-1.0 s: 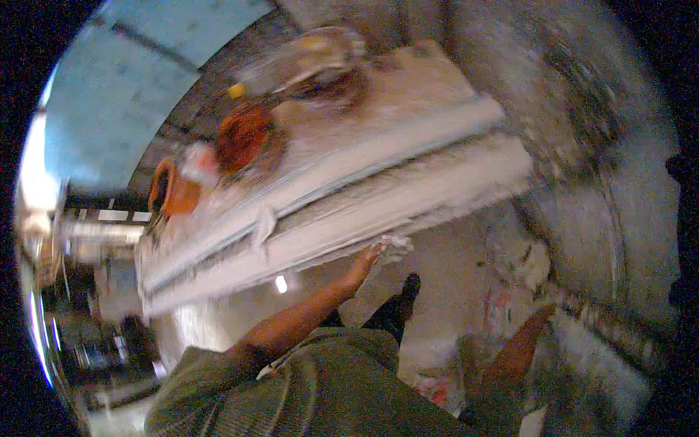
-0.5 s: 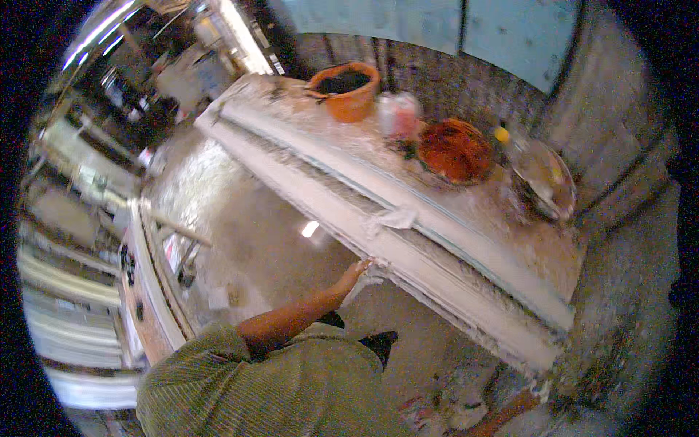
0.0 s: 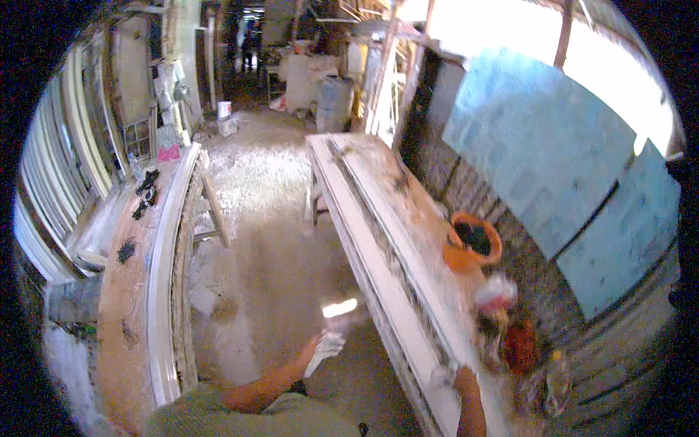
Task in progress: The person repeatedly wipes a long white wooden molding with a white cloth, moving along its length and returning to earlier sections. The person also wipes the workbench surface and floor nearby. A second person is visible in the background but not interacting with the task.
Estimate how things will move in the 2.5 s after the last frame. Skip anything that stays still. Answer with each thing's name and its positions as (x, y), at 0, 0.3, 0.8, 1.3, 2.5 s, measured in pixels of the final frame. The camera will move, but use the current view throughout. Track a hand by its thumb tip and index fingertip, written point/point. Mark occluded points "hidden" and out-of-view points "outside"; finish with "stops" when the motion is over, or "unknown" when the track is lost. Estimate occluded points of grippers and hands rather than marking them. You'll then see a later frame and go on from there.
crumpled white cloth: (325, 349) (260, 303) (262, 221) (243, 190) hidden
white plaster-coated scraper: (444, 377) (413, 304) (364, 198) (301, 138) (297, 98)
left hand: (323, 334)/(337, 336) (255, 286)/(269, 286) (255, 214)/(264, 214) (236, 186)/(242, 186) (232, 133)/(235, 140)
right hand: (450, 381)/(458, 372) (455, 341)/(467, 338) (361, 207)/(370, 199) (303, 146)/(307, 140) (297, 102)/(300, 102)

